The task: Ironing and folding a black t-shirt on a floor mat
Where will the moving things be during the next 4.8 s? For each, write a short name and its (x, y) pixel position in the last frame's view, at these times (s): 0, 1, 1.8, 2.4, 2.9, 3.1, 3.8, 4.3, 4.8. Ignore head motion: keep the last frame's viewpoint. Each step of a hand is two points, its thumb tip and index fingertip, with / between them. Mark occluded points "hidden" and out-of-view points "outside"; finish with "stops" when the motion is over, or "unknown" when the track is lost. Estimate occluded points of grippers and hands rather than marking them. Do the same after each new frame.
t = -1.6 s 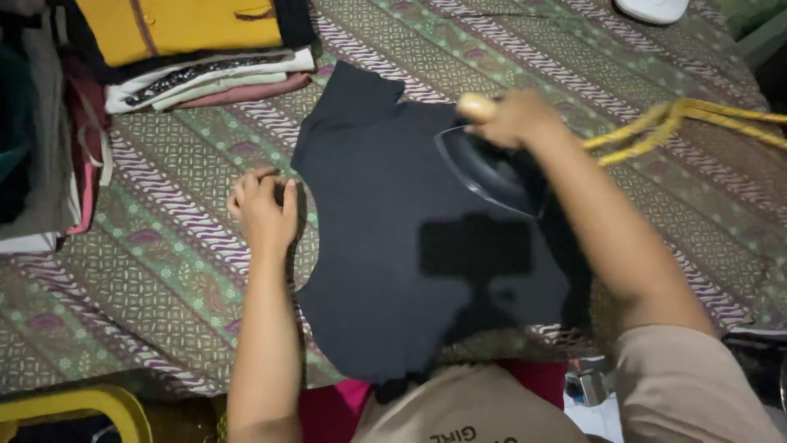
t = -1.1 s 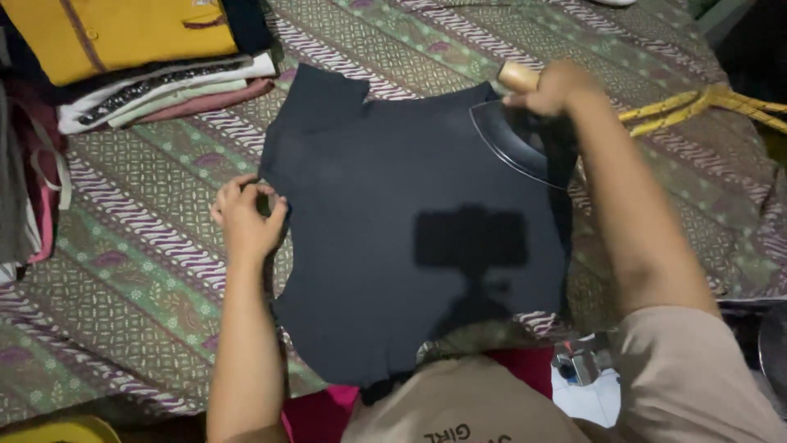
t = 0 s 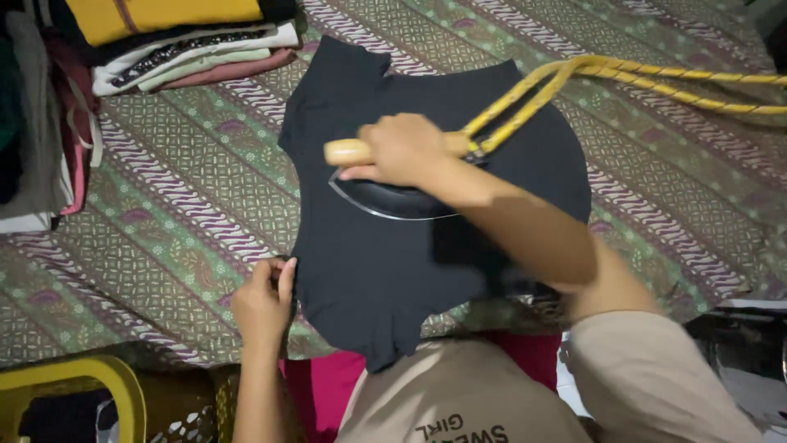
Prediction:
iron with wooden handle: (400, 178) (366, 245) (530, 215) (345, 268) (528, 246) (559, 221) (463, 196) (413, 149) (534, 150)
left hand: (293, 264)/(280, 271) (320, 313)/(307, 330) (305, 328)/(300, 330) (257, 339)/(239, 335) (302, 273)/(291, 265) (311, 267)/(296, 259) (274, 295)/(265, 259) (298, 273)/(297, 267) (309, 166)/(293, 147)
right hand: (347, 180)/(379, 150) (310, 263)/(349, 228) (500, 221)/(526, 190) (287, 297)/(314, 257) (516, 281)/(519, 242) (531, 219)/(557, 197) (404, 202)/(439, 173) (361, 118)/(404, 105) (500, 109)/(548, 122)

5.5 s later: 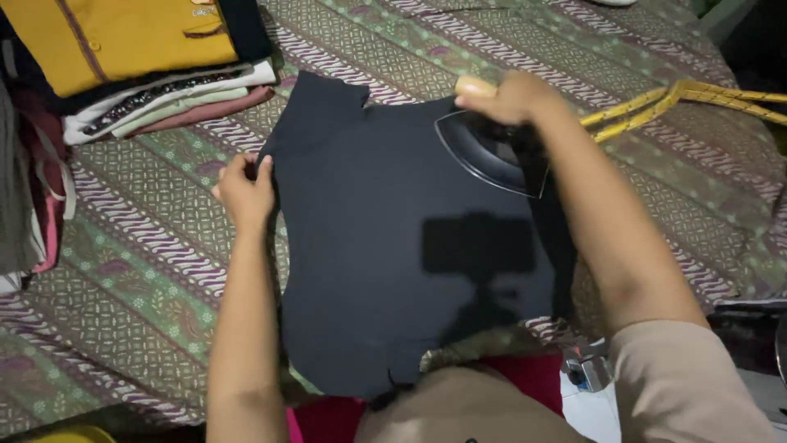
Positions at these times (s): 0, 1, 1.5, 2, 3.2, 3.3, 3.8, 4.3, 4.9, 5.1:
iron with wooden handle: (498, 141) (304, 163) (462, 127) (510, 124) (377, 269) (397, 284) (484, 179) (536, 273) (485, 129) (467, 170)
left hand: (266, 160)/(257, 162) (125, 171)/(155, 164) (256, 170)/(246, 167) (260, 174)/(251, 169) (252, 299)/(257, 291) (264, 302)/(264, 289) (278, 311)/(273, 292) (280, 310)/(280, 289) (285, 306)/(285, 289) (281, 304)/(281, 286)
right hand: (461, 103)/(503, 99) (236, 142)/(286, 127) (425, 84)/(472, 84) (471, 91)/(518, 90) (327, 302)/(353, 258) (352, 330)/(372, 282) (432, 150)/(477, 138) (497, 292)/(531, 263) (445, 92)/(483, 85) (418, 159)/(453, 135)

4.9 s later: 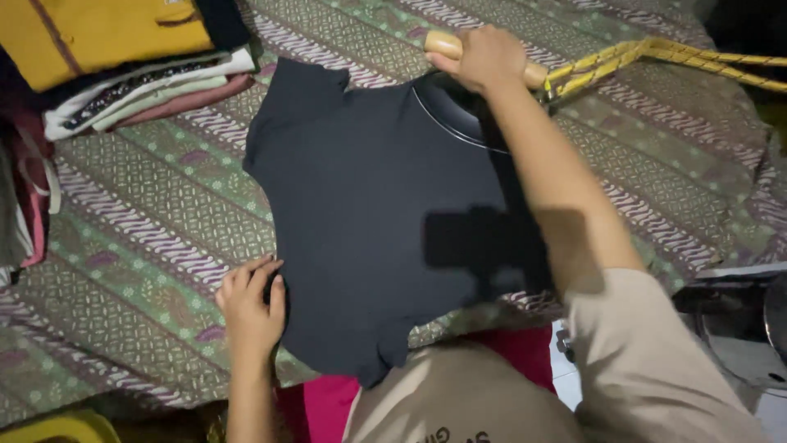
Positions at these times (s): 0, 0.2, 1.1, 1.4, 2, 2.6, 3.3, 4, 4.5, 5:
black t-shirt: (387, 209) (387, 209) (387, 209) (387, 209) (387, 209) (387, 209) (387, 209) (393, 197) (388, 156) (382, 156)
iron with wooden handle: (473, 96) (456, 136) (494, 90) (461, 140) (399, 270) (600, 181) (639, 152) stops
left hand: (281, 279)/(280, 262) (278, 277)/(277, 259) (274, 278)/(273, 261) (274, 280)/(272, 263) (238, 280)/(232, 273) (311, 335)/(294, 308) (327, 365)/(333, 339) (295, 353)/(314, 334) (248, 201)/(274, 213) (258, 260)/(249, 219)
right hand: (431, 60)/(469, 52) (407, 128)/(442, 103) (464, 36)/(504, 40) (408, 123)/(444, 107) (350, 317)/(368, 267) (564, 132)/(618, 138) (545, 275)/(550, 247) (551, 272)/(546, 262) (513, 154)/(517, 162) (513, 165)/(519, 163)

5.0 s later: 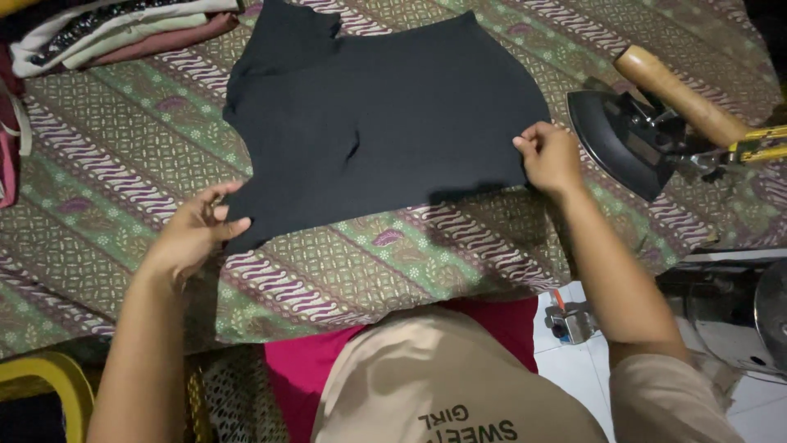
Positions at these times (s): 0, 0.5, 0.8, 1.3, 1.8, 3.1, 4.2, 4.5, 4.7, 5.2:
iron with wooden handle: (642, 130) (642, 130) (642, 130) (653, 134) (605, 138) (459, 182) (522, 174) (502, 179) (448, 191) (380, 221)
left hand: (246, 227)/(239, 185) (275, 250)/(238, 205) (332, 230)/(320, 187) (308, 238)/(278, 195) (295, 231)/(274, 199) (269, 244)/(248, 242) (243, 259)/(238, 265) (245, 257)/(240, 265) (244, 257)/(239, 265) (259, 262)/(244, 262)
right hand: (517, 144)/(524, 143) (523, 149)/(541, 137) (427, 221)/(448, 155) (629, 87)/(695, 81) (615, 92)/(663, 82) (409, 184)/(455, 159) (488, 175)/(533, 153) (466, 183)/(502, 160) (411, 198)/(453, 174) (329, 228)/(377, 194)

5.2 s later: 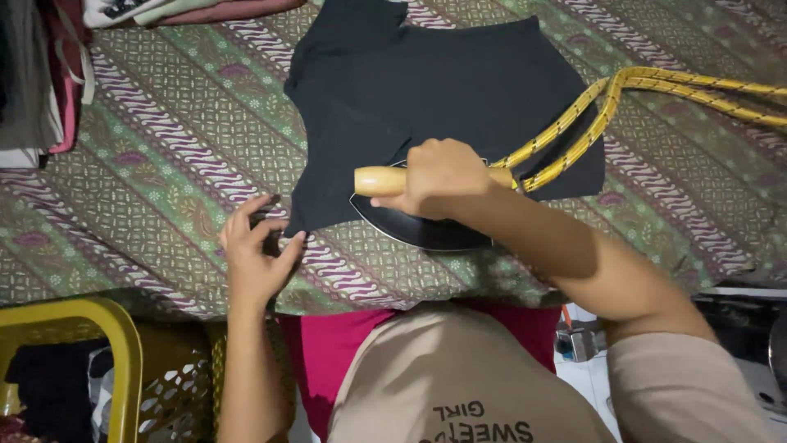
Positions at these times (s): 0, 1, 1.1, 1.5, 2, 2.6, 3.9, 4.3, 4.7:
black t-shirt: (433, 113) (433, 113) (433, 113) (433, 113) (433, 113) (433, 113) (439, 157) stops
iron with wooden handle: (428, 206) (582, 163) (572, 170) (477, 196) (493, 180) (631, 164) (694, 142) stops
left hand: (301, 234)/(288, 232) (296, 227)/(282, 237) (297, 225)/(283, 236) (288, 238)/(283, 241) (286, 243)/(282, 243) (280, 232)/(275, 223) (279, 273)/(279, 257) (326, 178)/(318, 157) (331, 72)/(297, 53)
right hand: (377, 207)/(425, 180) (548, 152)/(604, 144) (538, 172)/(578, 157) (425, 197)/(470, 178) (453, 159)/(499, 146) (618, 123)/(678, 128) (592, 245)/(592, 238) (539, 126)/(551, 108) (512, 99)/(513, 46)

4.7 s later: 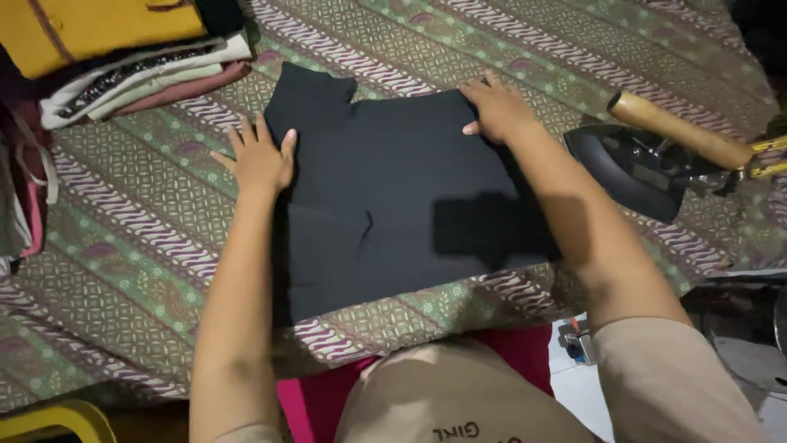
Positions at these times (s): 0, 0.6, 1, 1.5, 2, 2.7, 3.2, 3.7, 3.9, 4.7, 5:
black t-shirt: (403, 199) (402, 197) (394, 203) (395, 208) (403, 226) stops
iron with wooden handle: (639, 160) (639, 160) (639, 160) (639, 160) (639, 160) (639, 160) (639, 160) (639, 160) (650, 164) (509, 186) (499, 180)
left hand: (291, 132)/(257, 117) (302, 103)/(282, 110) (249, 133)/(253, 134) (243, 158)/(250, 144) (294, 246)/(286, 230) (260, 189)/(243, 204) (266, 168)/(246, 158) (372, 258)/(363, 206) (381, 266)/(368, 213) (357, 273)/(344, 219) (258, 209)/(243, 186)
right hand: (471, 132)/(464, 84) (473, 129)/(472, 100) (474, 128)/(481, 102) (486, 126)/(489, 117) (508, 198)/(511, 195) (476, 155)/(481, 140) (464, 167)/(496, 125) (575, 119)/(629, 79) (606, 138)/(652, 109) (454, 160)/(496, 140) (462, 162)/(502, 149)

